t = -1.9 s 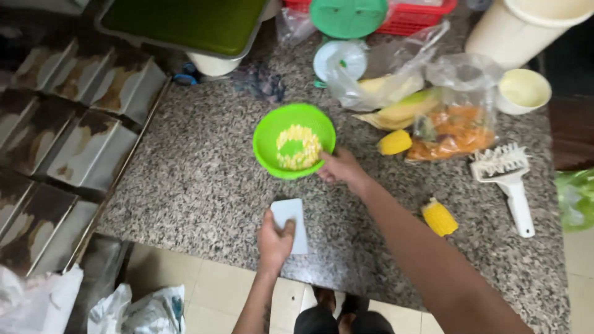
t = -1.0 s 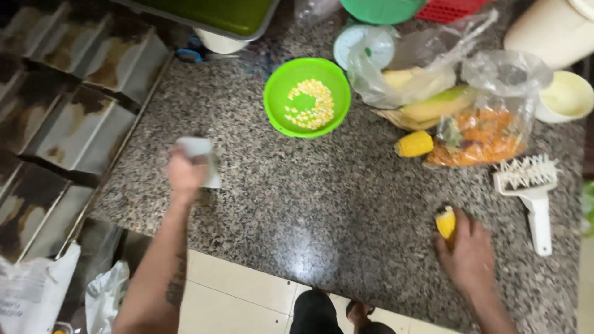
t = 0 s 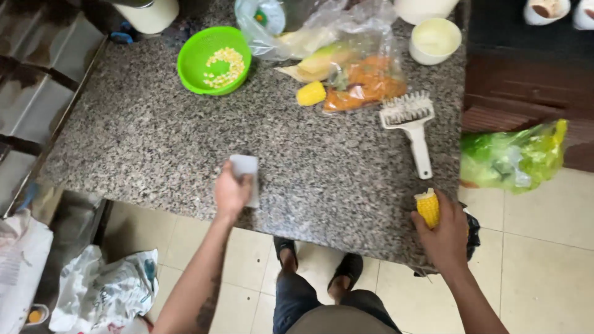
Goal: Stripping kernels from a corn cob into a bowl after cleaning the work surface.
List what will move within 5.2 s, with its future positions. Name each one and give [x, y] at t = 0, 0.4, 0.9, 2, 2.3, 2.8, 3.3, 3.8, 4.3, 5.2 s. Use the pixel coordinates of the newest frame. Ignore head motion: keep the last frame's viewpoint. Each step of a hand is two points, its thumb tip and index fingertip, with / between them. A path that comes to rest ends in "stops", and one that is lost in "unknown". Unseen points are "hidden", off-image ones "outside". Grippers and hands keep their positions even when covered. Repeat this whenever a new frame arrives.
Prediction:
white plastic dough scraper: [244, 180] [340, 181] [340, 164] [496, 233] [528, 230] [533, 237] [509, 259] [489, 249] [478, 252] [472, 265]
partly stripped corn cob piece: [428, 208] [465, 214] [406, 179] [371, 153] stops
left hand: [247, 177]/[232, 166] [339, 187]/[330, 172] [333, 173]/[331, 158] [495, 231]/[478, 209] [530, 224]/[511, 204] [536, 228]/[511, 211] [511, 250]/[488, 232] [490, 243]/[465, 224] [478, 247]/[452, 224] [469, 259]/[445, 231]
right hand: [411, 212]/[435, 190] [448, 216]/[474, 197] [397, 189]/[407, 164] [572, 282]/[588, 272] [570, 271]/[569, 264] [537, 262]/[529, 262] [520, 237]/[521, 241] [517, 234]/[520, 240] [537, 239]/[525, 236] [520, 237]/[517, 235]

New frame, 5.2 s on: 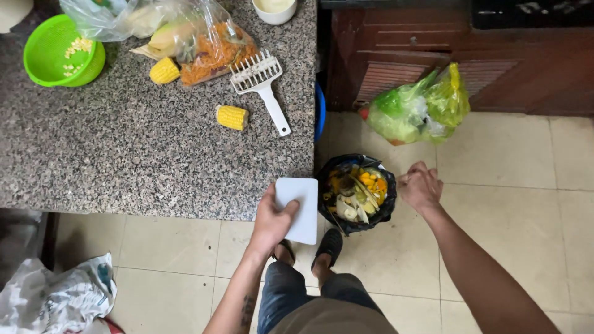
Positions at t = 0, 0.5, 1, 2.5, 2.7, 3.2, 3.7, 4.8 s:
green plastic colander bowl: [64, 52] [64, 52] [64, 52] [64, 52] [64, 52] [64, 52] [63, 69] [46, 135]
white plastic dough scraper: [297, 210] [270, 206] [275, 195] [150, 123] stops
partly stripped corn cob piece: [232, 117] [232, 117] [232, 117] [232, 117] [232, 117] [223, 125] [160, 113] [62, 104]
left hand: [300, 205]/[288, 184] [273, 203]/[256, 186] [274, 193]/[260, 174] [81, 134]/[109, 136] [73, 136]/[88, 151] [46, 159]/[44, 143] [60, 110]/[54, 89] [37, 129]/[42, 123]
right hand: [400, 182]/[401, 181] [405, 174]/[389, 164] [423, 171]/[432, 172] [118, 149]/[127, 153] [84, 129]/[82, 143] [205, 126]/[220, 100] [128, 94]/[162, 107] [46, 81]/[55, 91]

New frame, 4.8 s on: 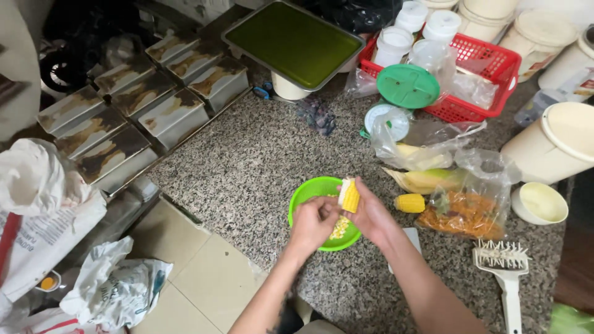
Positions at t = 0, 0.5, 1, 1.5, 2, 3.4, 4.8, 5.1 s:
partly stripped corn cob piece: [349, 195] [347, 196] [347, 197] [347, 198] [348, 204] stops
right hand: [358, 178]/[346, 180] [350, 182]/[346, 180] [352, 181]/[346, 183] [352, 181]/[345, 181] [354, 185]/[348, 188] [346, 190]/[341, 190] stops

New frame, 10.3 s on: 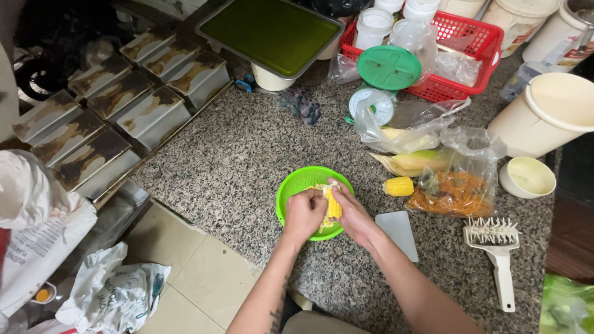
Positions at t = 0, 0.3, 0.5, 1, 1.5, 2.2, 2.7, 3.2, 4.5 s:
partly stripped corn cob piece: [332, 202] [336, 201] [336, 204] [337, 203] [338, 206] [336, 205] [338, 208] [337, 211] [330, 190]

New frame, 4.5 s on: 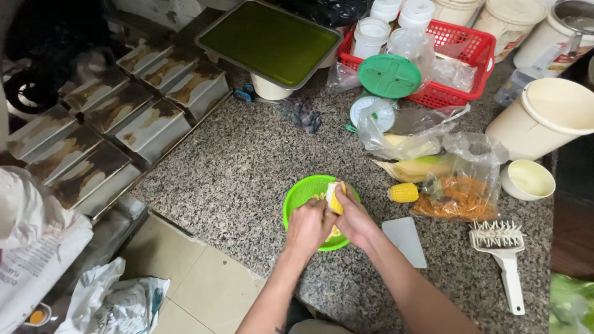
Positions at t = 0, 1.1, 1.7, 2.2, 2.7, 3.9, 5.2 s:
partly stripped corn cob piece: [336, 198] [331, 200] [348, 194] [334, 198] [334, 197] [332, 201] [330, 198]

